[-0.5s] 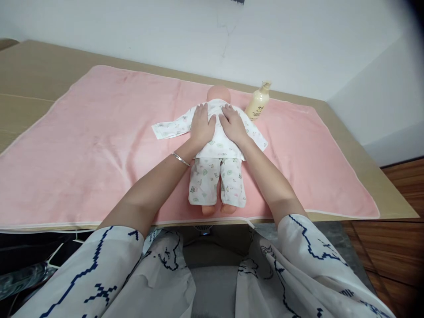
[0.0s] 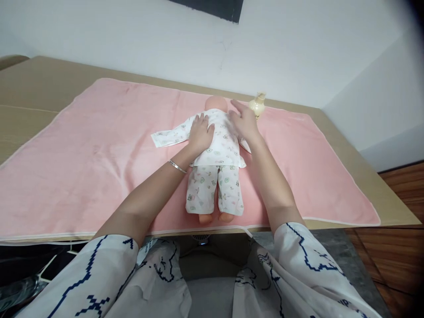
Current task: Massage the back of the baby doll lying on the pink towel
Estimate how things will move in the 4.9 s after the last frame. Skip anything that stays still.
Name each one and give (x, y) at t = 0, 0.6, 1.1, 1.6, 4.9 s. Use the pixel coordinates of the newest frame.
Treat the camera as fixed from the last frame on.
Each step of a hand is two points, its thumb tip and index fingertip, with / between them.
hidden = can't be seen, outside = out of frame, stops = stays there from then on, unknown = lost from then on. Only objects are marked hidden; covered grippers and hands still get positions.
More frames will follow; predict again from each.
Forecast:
left hand: (216, 124)/(210, 116) (237, 102)/(238, 98) (242, 75)/(250, 87) (223, 96)/(235, 101) (192, 85)/(202, 29)
right hand: (227, 110)/(226, 101) (250, 103)/(257, 87) (254, 102)/(253, 94) (255, 110)/(255, 96) unknown

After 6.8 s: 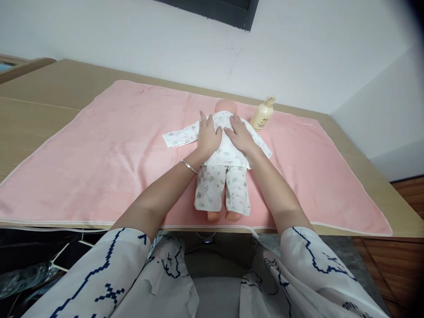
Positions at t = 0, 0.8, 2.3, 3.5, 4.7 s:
left hand: (222, 125)/(215, 114) (222, 127)/(225, 121) (222, 123)/(221, 116) (223, 125)/(220, 117) (221, 126)/(218, 129)

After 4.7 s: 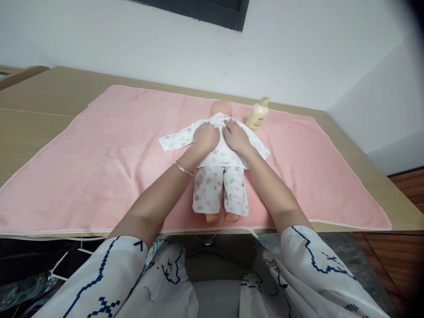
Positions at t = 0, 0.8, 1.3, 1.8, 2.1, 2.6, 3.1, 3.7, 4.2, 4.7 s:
left hand: (216, 127)/(214, 130) (219, 128)/(214, 121) (220, 132)/(219, 124) (220, 132)/(218, 121) (219, 132)/(214, 121) (219, 132)/(215, 122) (223, 132)/(224, 123) (220, 128)/(221, 122) (217, 129)/(218, 124) (216, 126)/(216, 123)
right hand: (224, 128)/(223, 121) (223, 131)/(224, 124) (225, 128)/(228, 122) (224, 126)/(226, 119) (224, 126)/(227, 118) (225, 127)/(227, 120) (226, 126)/(225, 127) (226, 130)/(222, 131) (224, 126)/(226, 116) (222, 125)/(222, 114)

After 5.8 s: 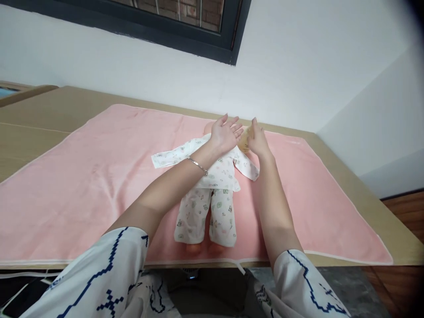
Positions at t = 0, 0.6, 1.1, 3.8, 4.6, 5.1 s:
left hand: (234, 116)/(242, 118) (234, 110)/(246, 115) (231, 118)/(245, 123) (191, 116)/(197, 112) (203, 141)/(203, 136) (203, 140)/(204, 137)
right hand: (247, 132)/(253, 114) (250, 133)/(255, 115) (248, 136)/(249, 120) (191, 156)/(182, 140) (218, 145)/(218, 139) (220, 145)/(223, 143)

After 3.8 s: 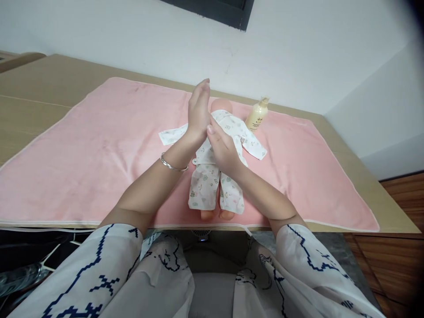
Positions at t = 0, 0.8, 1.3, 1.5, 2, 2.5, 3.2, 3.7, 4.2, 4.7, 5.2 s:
left hand: (204, 85)/(210, 81) (212, 117)/(212, 112) (212, 116)/(212, 113) (212, 116)/(212, 114) (213, 116)/(214, 115) (214, 123)/(216, 117) (220, 126)/(211, 109) (222, 129)/(220, 116) (224, 129)/(222, 119) (222, 129)/(221, 119) (217, 124)/(219, 117)
right hand: (210, 123)/(198, 109) (226, 122)/(226, 116) (228, 122)/(231, 121) (216, 127)/(216, 120) (220, 126)/(224, 120) (223, 124)/(232, 108) (224, 127)/(225, 126) (226, 125)/(225, 121) (228, 122)/(225, 116) (226, 126)/(224, 117) (223, 128)/(221, 121)

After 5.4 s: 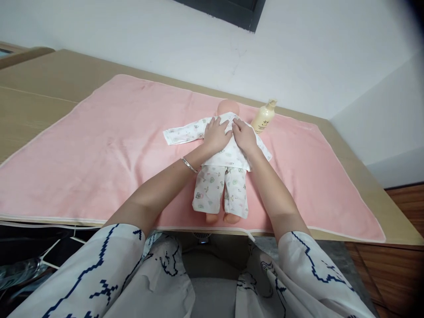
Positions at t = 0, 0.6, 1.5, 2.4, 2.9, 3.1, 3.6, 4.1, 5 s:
left hand: (229, 130)/(229, 121) (229, 129)/(228, 121) (226, 124)/(224, 119) (221, 122)/(223, 117) (237, 116)/(242, 113) (248, 100)/(259, 104) (253, 87)/(261, 98) (245, 97)/(257, 109) (226, 85)/(234, 76)
right hand: (234, 124)/(231, 119) (234, 125)/(230, 121) (228, 126)/(228, 119) (226, 125)/(224, 118) (253, 110)/(256, 94) (267, 109)/(274, 89) (264, 110)/(269, 96) (264, 117)/(270, 98) (221, 149)/(228, 95)

